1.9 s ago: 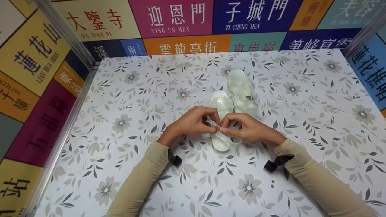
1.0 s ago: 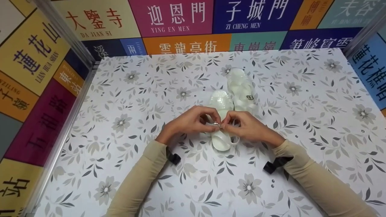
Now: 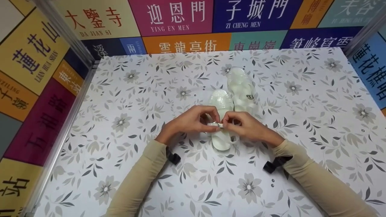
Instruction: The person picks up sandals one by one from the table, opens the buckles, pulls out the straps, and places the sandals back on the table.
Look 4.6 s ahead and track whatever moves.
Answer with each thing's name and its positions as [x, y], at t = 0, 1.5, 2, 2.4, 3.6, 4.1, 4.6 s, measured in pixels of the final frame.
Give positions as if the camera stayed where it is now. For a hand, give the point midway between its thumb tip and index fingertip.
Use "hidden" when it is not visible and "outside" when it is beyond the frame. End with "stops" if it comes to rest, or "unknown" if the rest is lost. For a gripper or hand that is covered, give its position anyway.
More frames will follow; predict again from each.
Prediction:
right hand: [228, 124] [225, 126] [225, 125] [226, 126] [238, 112] [242, 118] [231, 122]

